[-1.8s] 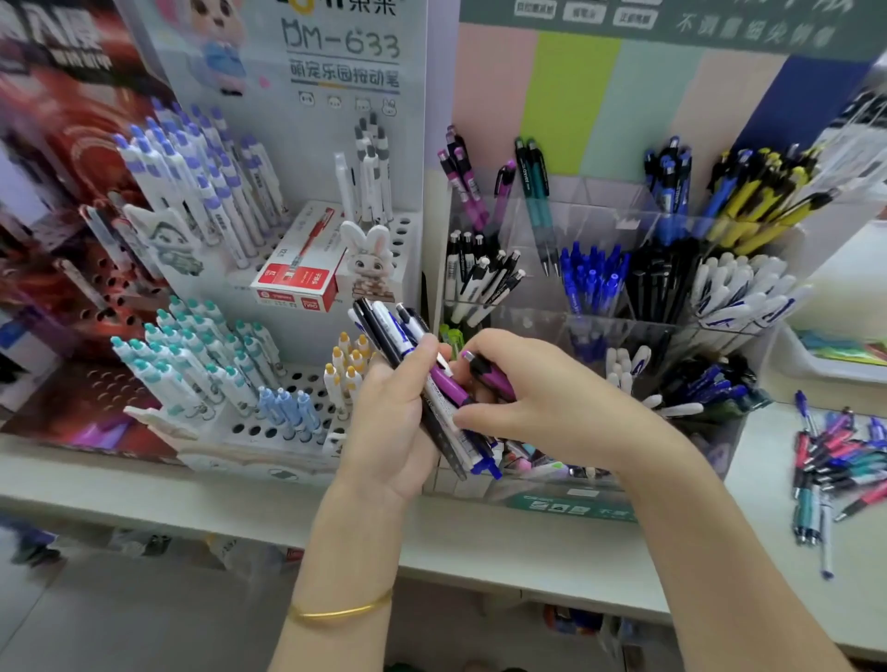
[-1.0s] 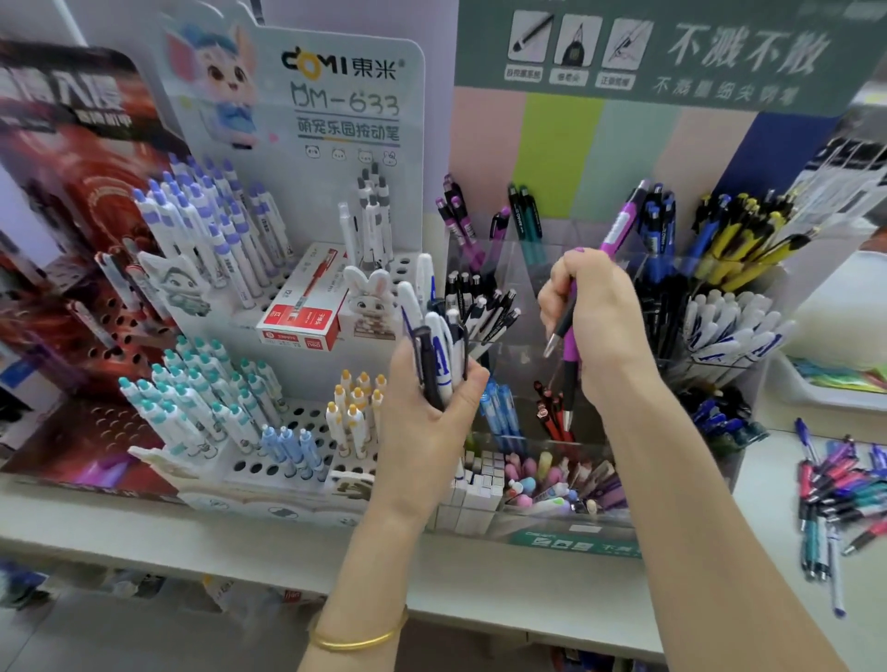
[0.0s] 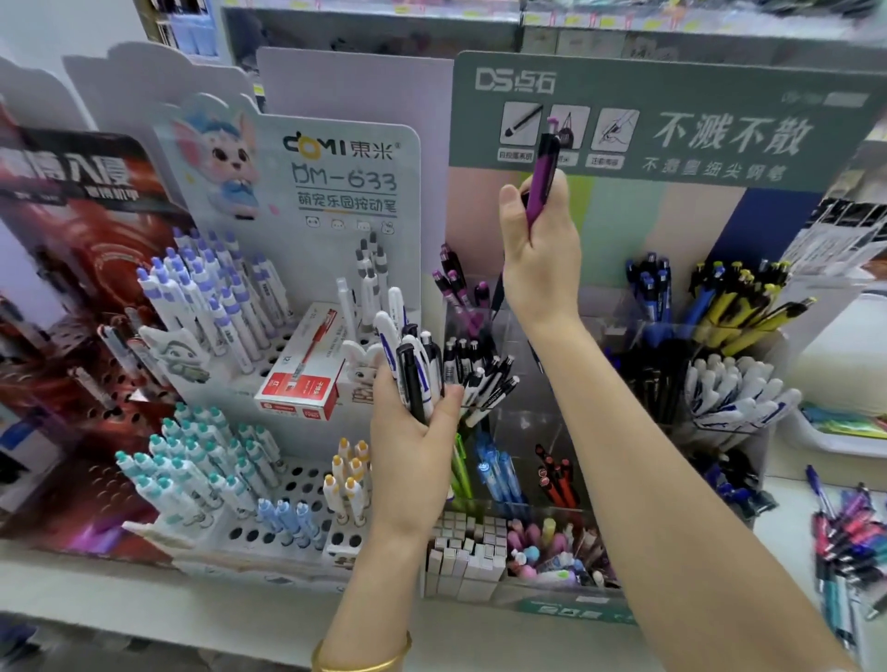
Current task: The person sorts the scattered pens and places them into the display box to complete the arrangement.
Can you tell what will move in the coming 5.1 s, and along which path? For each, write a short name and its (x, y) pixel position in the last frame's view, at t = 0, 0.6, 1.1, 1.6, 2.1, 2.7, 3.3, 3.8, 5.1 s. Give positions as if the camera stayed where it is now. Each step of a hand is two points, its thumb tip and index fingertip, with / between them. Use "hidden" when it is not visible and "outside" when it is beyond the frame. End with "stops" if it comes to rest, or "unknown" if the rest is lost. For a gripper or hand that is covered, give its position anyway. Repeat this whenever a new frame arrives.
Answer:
purple pens with black grips: (534, 201) (484, 282) (481, 292) stops
bunch of white pens with blue clips: (412, 367) (428, 383) (455, 419) (486, 503) (472, 558) (480, 585) (472, 563) (483, 564) (538, 574)
white pen with black grip: hidden hidden hidden (516, 509) (582, 516) (571, 547) (574, 537) (522, 553) hidden
black pens: (413, 385) (409, 381) (424, 398) (459, 489) (443, 534) (458, 557) (451, 548) (463, 550) (536, 508)
translucent blue pens: hidden hidden (494, 462) (528, 561) (504, 585) (515, 605) (502, 561) (526, 605) (569, 646)
left hand: (457, 381)/(430, 353) (465, 380)/(430, 348) (493, 403)/(491, 377) (519, 480)/(545, 466) (508, 539)/(520, 482) (525, 582)/(537, 533) (521, 533)/(520, 503) (533, 539)/(530, 489) (570, 535)/(574, 520)
right hand: (513, 184)/(517, 203) (456, 250)/(490, 247) (479, 320)/(481, 320) (518, 442)/(505, 410) (559, 461)/(535, 431) (501, 458)/(482, 468) (542, 425)/(510, 424) (477, 439)/(478, 453) (489, 464)/(536, 473)

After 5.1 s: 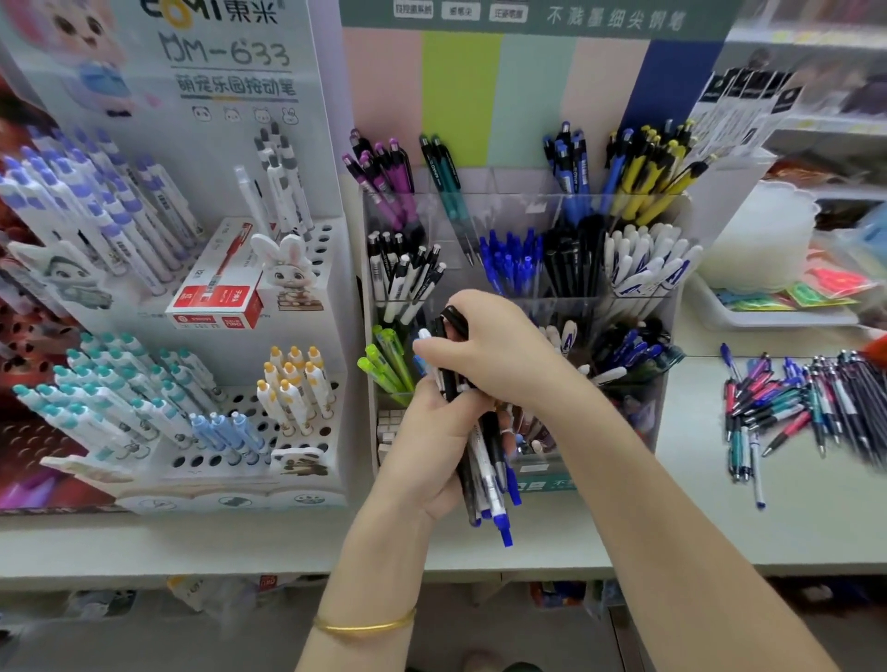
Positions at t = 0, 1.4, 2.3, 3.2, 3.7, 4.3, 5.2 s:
bunch of white pens with blue clips: (471, 432) (528, 389) (476, 391) (411, 393) (444, 369) (451, 357) (453, 366)
white pen with black grip: hidden (544, 377) (498, 392) (438, 402) (468, 376) (475, 365) (478, 370)
black pens: (464, 374) (590, 244) (578, 256) stops
translucent blue pens: (502, 485) (568, 420) (516, 395) (495, 372) (541, 277) (542, 236) (518, 261)
left hand: (498, 394)/(500, 380) (563, 354)/(582, 340) (505, 356)/(509, 321) (434, 363)/(406, 326) (474, 338)/(454, 308) (484, 329)/(467, 301) (486, 327)/(489, 304)
right hand: (416, 339)/(460, 339) (588, 196)/(594, 205) (537, 332)/(543, 351) (544, 370)/(521, 357) (563, 252)/(552, 250) (545, 210)/(544, 224) (509, 258)/(490, 249)

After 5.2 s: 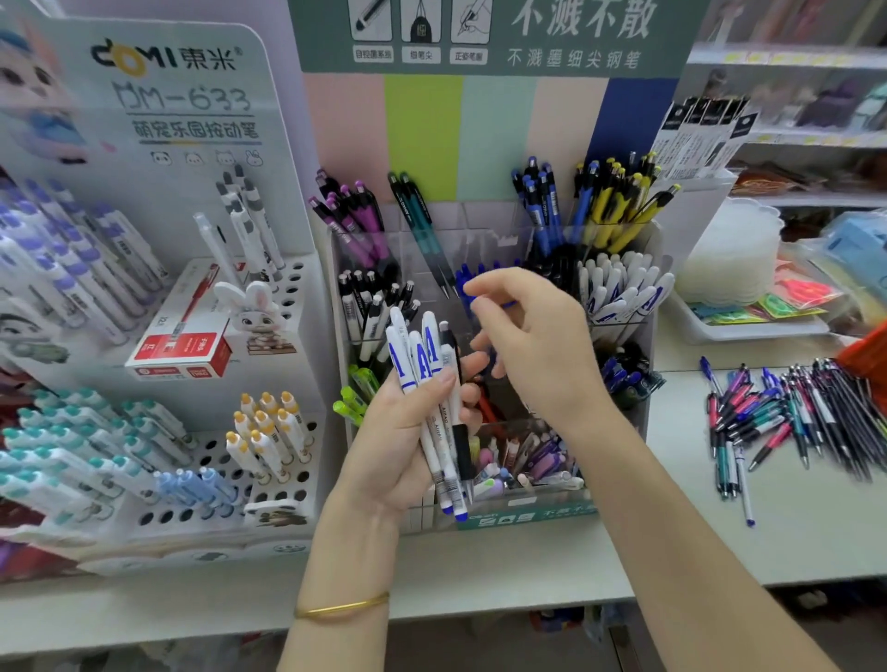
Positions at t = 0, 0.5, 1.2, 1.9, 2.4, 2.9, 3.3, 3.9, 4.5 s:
bunch of white pens with blue clips: (428, 413) (417, 442) (453, 460) (670, 339) (562, 379) (540, 391) stops
white pen with black grip: (456, 413) (445, 455) (459, 512) (511, 498) (502, 466) (488, 462) (457, 408) (409, 306) (392, 324)
left hand: (462, 369)/(464, 342) (453, 403)/(481, 391) (493, 462)/(506, 460) (555, 470)/(569, 463) (523, 438)/(540, 420) (507, 429)/(525, 408) (465, 391)/(459, 366) (359, 383)/(362, 359) (361, 389)/(368, 364)
right hand: (482, 297)/(462, 288) (402, 367)/(425, 388) (442, 405)/(437, 409) (649, 305)/(666, 333) (541, 371)/(567, 371) (557, 378)/(541, 359) (448, 344)/(450, 354) (422, 253)/(423, 260) (403, 309)/(404, 279)

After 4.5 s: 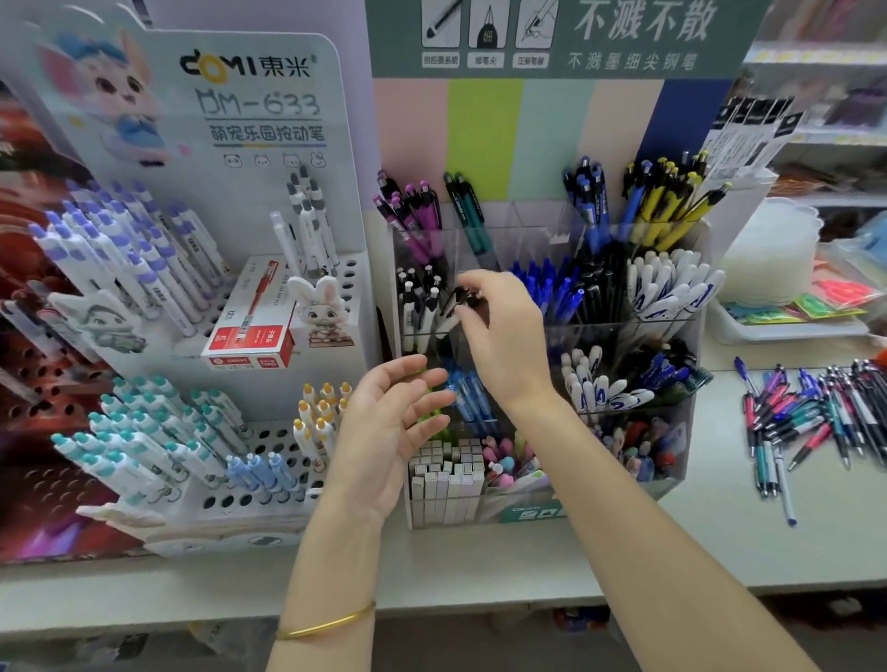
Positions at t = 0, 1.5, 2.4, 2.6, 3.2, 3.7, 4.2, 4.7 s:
bunch of assorted colored pens: (779, 423) (781, 423) (697, 434) (700, 390) (762, 399) (803, 423) (800, 431) (784, 412)
left hand: (422, 380)/(427, 356) (765, 461)/(732, 413) (694, 460)/(691, 432) (696, 397)/(693, 387) (762, 396)/(765, 391) (853, 460)/(788, 395) (806, 434)/(791, 413) (795, 419)/(785, 407)
right hand: (459, 304)/(460, 275) (832, 418)/(829, 412) (810, 375)/(802, 370) (813, 370)/(808, 364) (835, 380)/(826, 374) (862, 394)/(853, 387) (870, 404)/(856, 397) (840, 401)/(825, 396)

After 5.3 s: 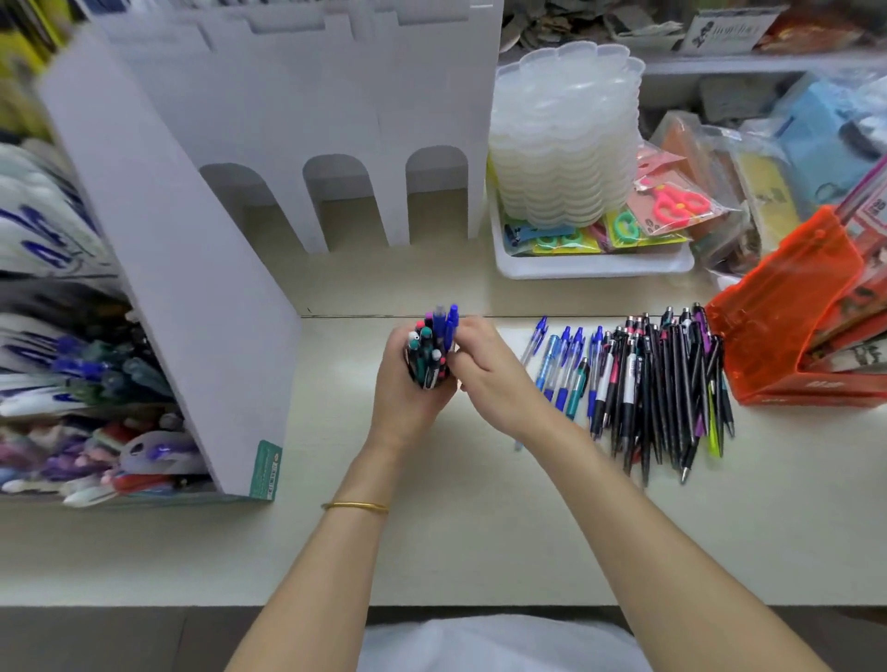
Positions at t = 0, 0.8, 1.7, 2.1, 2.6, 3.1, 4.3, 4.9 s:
bunch of assorted colored pens: (431, 353) (427, 353) (411, 367) (390, 356) (346, 421) (190, 588) outside outside
pink pen with black grip: hidden hidden hidden hidden hidden (221, 544) outside outside
pink pen with black grip: hidden hidden hidden hidden hidden (172, 568) outside outside
left hand: (448, 372)/(441, 352) (455, 368)/(430, 331) (431, 332)/(413, 320) (422, 333)/(389, 324) (396, 395)/(346, 374) (223, 586)/(243, 501) outside outside
right hand: (456, 356)/(439, 363) (452, 366)/(424, 324) (440, 348)/(428, 334) (435, 350)/(423, 369) (389, 401)/(383, 427) (288, 437)/(274, 458) outside outside

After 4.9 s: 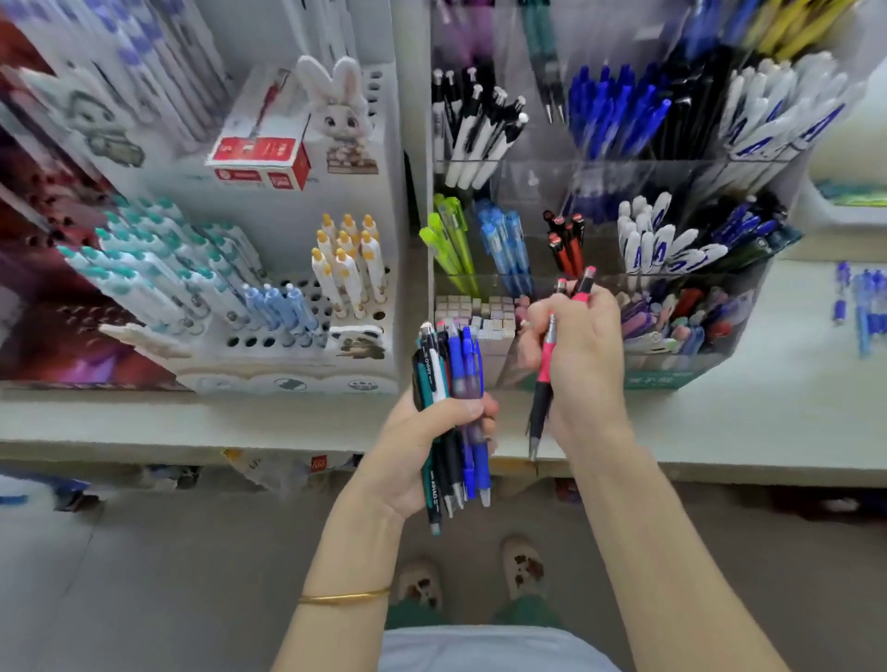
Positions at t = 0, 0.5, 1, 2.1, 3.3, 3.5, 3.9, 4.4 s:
bunch of assorted colored pens: (450, 416) (457, 419) (518, 344) (478, 244) (508, 368) (507, 367) (504, 354) (507, 332)
pink pen with black grip: (543, 374) (560, 385) (634, 292) (540, 113) (548, 121) stops
pink pen with black grip: (568, 333) (575, 399) (659, 295) hidden (617, 225) (659, 176) (619, 297) (640, 238)
pink pen with silver clip: hidden hidden hidden hidden hidden hidden (540, 293) (579, 209)
left hand: (491, 415)/(486, 385) (503, 429)/(517, 400) (579, 335)/(570, 321) (524, 241)/(543, 215) (548, 381)/(560, 336) (543, 382)/(547, 340) (546, 375)/(552, 337) (561, 346)/(561, 329)
right hand: (541, 314)/(548, 301) (511, 319)/(500, 329) (664, 223)/(646, 269) (526, 84)/(561, 66) (628, 157)/(626, 172) (608, 169)/(598, 181) (533, 288)/(536, 284) (610, 135)/(606, 146)

